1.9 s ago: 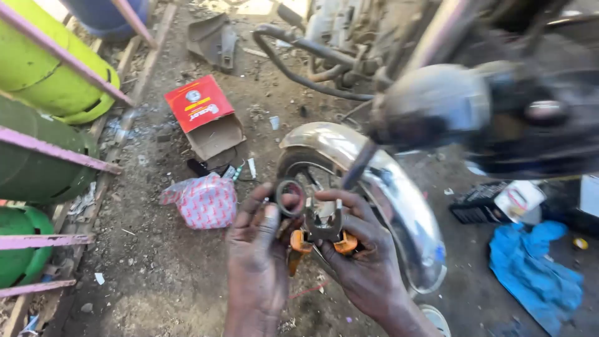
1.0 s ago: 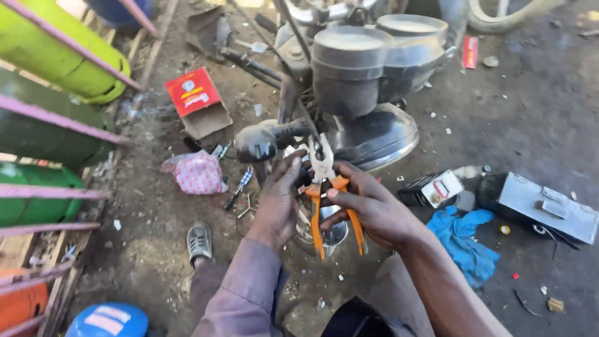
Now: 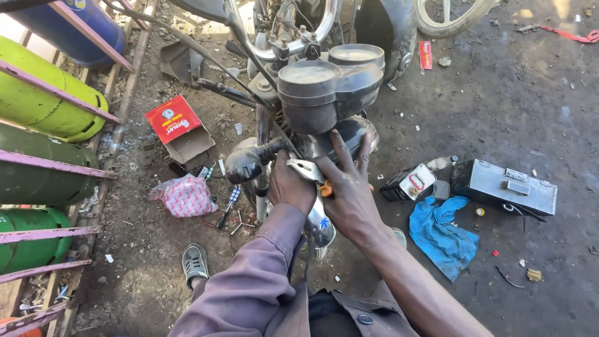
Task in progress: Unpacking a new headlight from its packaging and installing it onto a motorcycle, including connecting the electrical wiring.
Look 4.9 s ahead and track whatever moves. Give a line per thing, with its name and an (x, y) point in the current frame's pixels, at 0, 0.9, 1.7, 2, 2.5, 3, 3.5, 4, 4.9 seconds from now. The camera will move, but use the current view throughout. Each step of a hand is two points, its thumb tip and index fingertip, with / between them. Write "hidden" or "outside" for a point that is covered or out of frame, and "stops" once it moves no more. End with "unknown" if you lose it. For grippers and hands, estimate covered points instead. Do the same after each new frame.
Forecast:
orange-handled pliers: (320, 183) (357, 174) (354, 159) (326, 191) (308, 201) (316, 195) (318, 193) (318, 193) (352, 159)
black headlight with chrome rim: (339, 145) (326, 149) (326, 155) (338, 151) (338, 151) (338, 151) (338, 151) (338, 151) (322, 154)
left hand: (295, 154)/(298, 161) (294, 159)/(298, 166) (299, 178)/(299, 176) (286, 175)/(299, 175) (295, 175)/(291, 166) (294, 171)/(294, 166) (292, 170)/(291, 167) (294, 169)/(293, 168) (297, 174)/(291, 160)
right hand: (331, 191)/(312, 162) (338, 174)/(331, 146) (341, 167)/(333, 149) (298, 197)/(306, 215) (297, 208)/(293, 207) (314, 216)/(316, 210) (324, 212)/(323, 205) (321, 207)/(321, 204) (355, 169)/(356, 154)

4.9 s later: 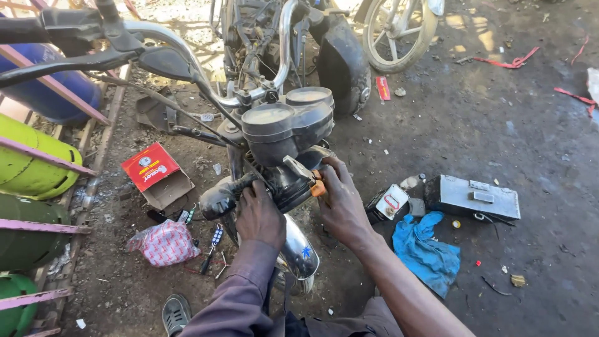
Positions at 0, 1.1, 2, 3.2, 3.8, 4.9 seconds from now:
orange-handled pliers: (314, 183) (317, 183) (318, 181) (318, 179) (355, 163) (348, 152)
black headlight with chrome rim: (290, 183) (291, 182) (292, 181) (291, 180) (302, 176) (299, 181)
left hand: (268, 204)/(262, 191) (259, 188)/(264, 198) (268, 197)/(265, 192) (267, 193)/(264, 190) (265, 192)/(262, 189) (259, 203)/(250, 190)
right hand: (318, 193)/(317, 179) (321, 191)/(305, 169) (315, 193)/(307, 170) (314, 194)/(310, 169) (336, 182)/(341, 154) (341, 166)/(339, 150)

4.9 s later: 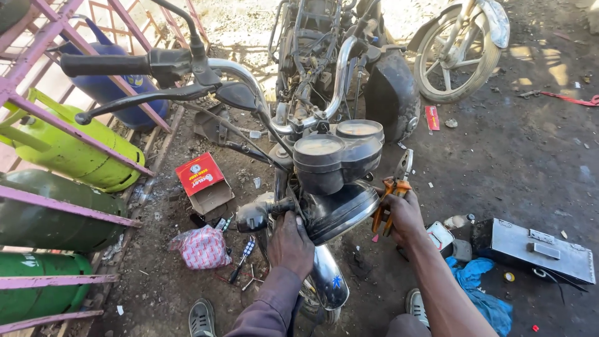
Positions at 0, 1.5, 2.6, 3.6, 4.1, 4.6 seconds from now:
orange-handled pliers: (396, 187) (403, 196) (396, 205) (390, 201) (404, 203) (404, 204)
left hand: (300, 228)/(292, 213) (302, 213)/(307, 225) (302, 213)/(301, 217) (299, 215)/(304, 224) (298, 219)/(302, 224) (296, 215)/(304, 236)
right hand: (387, 201)/(386, 184) (390, 213)/(394, 187) (387, 205)/(381, 199) (381, 205)/(378, 198) (395, 199)/(390, 190) (394, 200)/(389, 191)

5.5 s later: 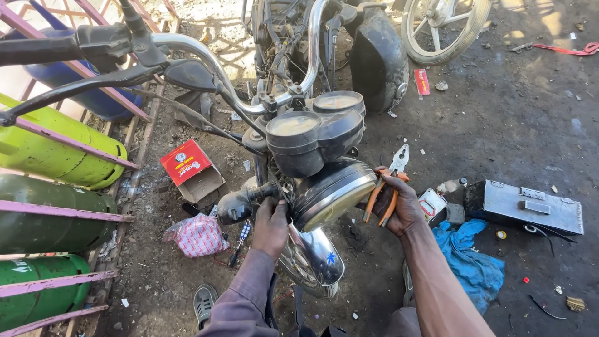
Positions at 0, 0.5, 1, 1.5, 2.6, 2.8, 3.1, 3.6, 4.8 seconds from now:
orange-handled pliers: (390, 180) (393, 180) (394, 182) (395, 188) (392, 190) (392, 189) (393, 183) (392, 178) (377, 219)
black headlight with chrome rim: (333, 194) (334, 196) (334, 196) (335, 199) (334, 199) (335, 199) (335, 195) (335, 194) (325, 222)
left hand: (279, 204)/(285, 213) (276, 200)/(283, 212) (279, 202)/(283, 212) (279, 202)/(286, 211) (279, 196)/(289, 209) (279, 198)/(283, 208) (281, 203)/(293, 220) (279, 203)/(287, 213) (279, 225)/(286, 219)
right hand: (381, 177)/(374, 168) (383, 177)/(376, 171) (382, 184)/(376, 175) (381, 194)/(377, 181) (378, 199)/(374, 183) (378, 198)/(375, 181) (379, 192)/(375, 175) (377, 186)/(374, 170) (366, 212)/(366, 212)

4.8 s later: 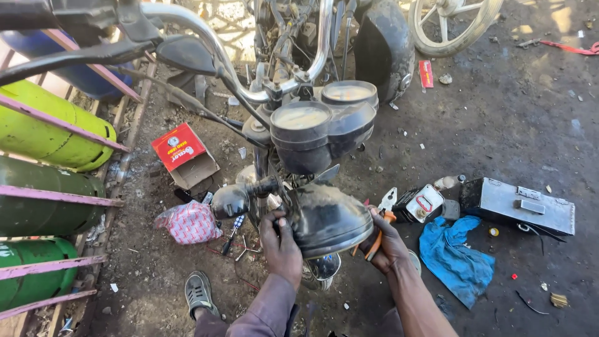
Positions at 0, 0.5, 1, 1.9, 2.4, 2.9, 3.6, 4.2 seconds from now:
orange-handled pliers: (382, 219) (378, 243) (395, 239) (396, 221) (383, 237) (373, 256) (351, 236) (363, 252)
black headlight with chrome rim: (328, 221) (323, 240) (334, 243) (368, 218) (375, 233) (380, 247) stops
left hand: (280, 223)/(288, 216) (278, 236)/(276, 230) (290, 234)/(298, 239) (349, 208)/(342, 210) (368, 219)/(374, 227) (361, 230)/(362, 227) (358, 228)/(352, 234) (366, 238)/(366, 232)
right hand: (371, 211)/(371, 211) (370, 236)/(364, 235) (377, 236)/(379, 226) (388, 216)/(387, 215) (377, 242)/(376, 235) (361, 258)/(360, 250) (348, 251)/(350, 240) (384, 246)/(386, 241)

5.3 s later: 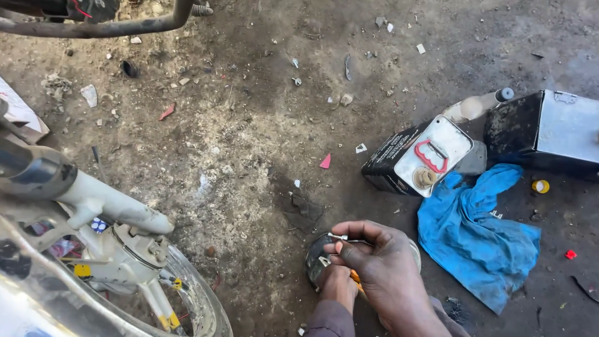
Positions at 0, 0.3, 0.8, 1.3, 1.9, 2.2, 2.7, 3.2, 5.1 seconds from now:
orange-handled pliers: (346, 271) (345, 271) (318, 241) outside hidden hidden hidden hidden (239, 324)
black headlight with chrome rim: (328, 260) (329, 258) (319, 180) hidden hidden hidden hidden hidden (206, 302)
small metal bolt: (338, 237) (341, 227) (367, 189) (400, 243) hidden hidden hidden hidden hidden
left hand: (342, 252)/(339, 257) (338, 245)/(341, 254) (320, 197)/(312, 200) (142, 225)/(84, 315) unknown
right hand: (333, 247)/(333, 232) (337, 233)/(337, 225) (365, 199)/(372, 188) (413, 253)/(400, 231) unknown

